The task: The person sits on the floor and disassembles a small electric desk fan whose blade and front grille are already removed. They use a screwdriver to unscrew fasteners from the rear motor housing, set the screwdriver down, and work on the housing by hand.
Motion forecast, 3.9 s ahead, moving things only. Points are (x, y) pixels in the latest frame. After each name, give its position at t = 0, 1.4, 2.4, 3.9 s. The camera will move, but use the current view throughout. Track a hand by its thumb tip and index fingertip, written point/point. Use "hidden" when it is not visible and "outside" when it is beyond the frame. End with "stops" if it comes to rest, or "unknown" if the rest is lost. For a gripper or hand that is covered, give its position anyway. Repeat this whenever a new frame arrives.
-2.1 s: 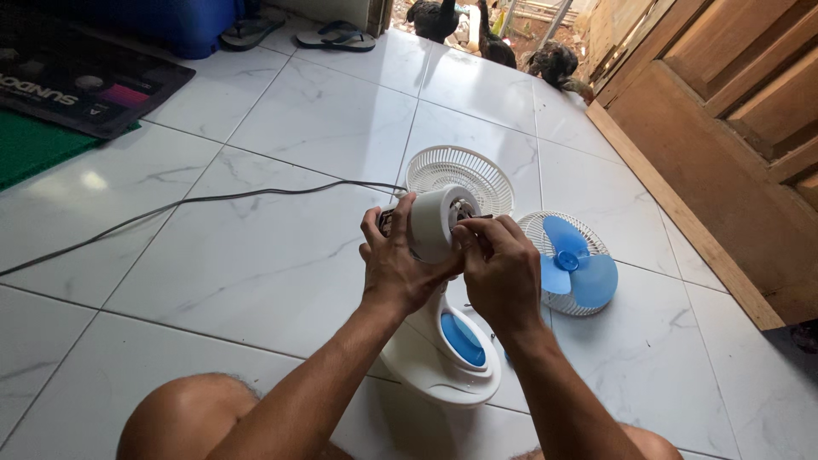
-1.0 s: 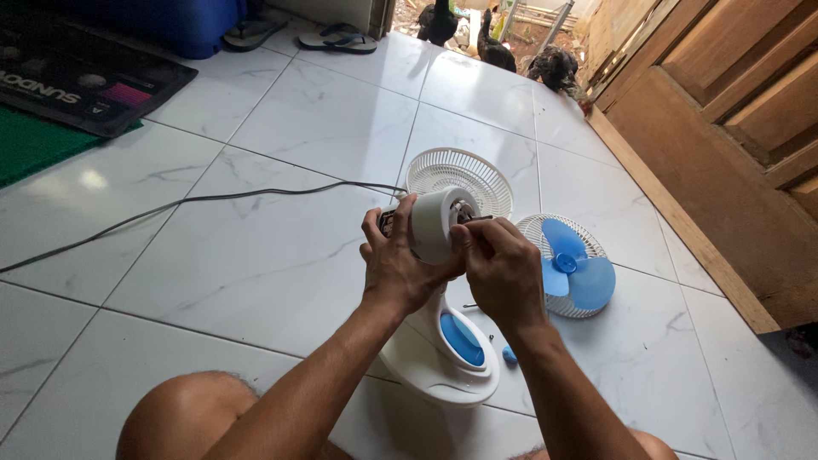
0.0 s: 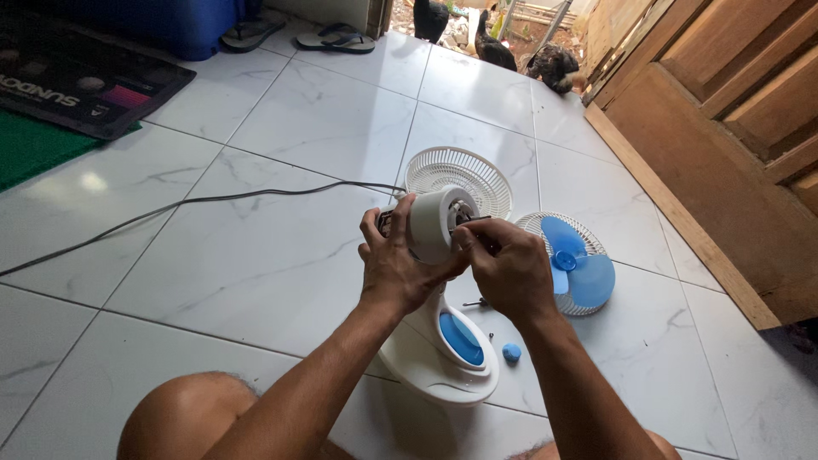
left hand: (469, 263)/(405, 196) (465, 276)/(424, 189) (450, 276)/(435, 194) (453, 273)/(433, 194)
right hand: (461, 234)/(462, 227) (460, 232)/(465, 237) (492, 298)/(491, 296) (607, 123)/(610, 127)

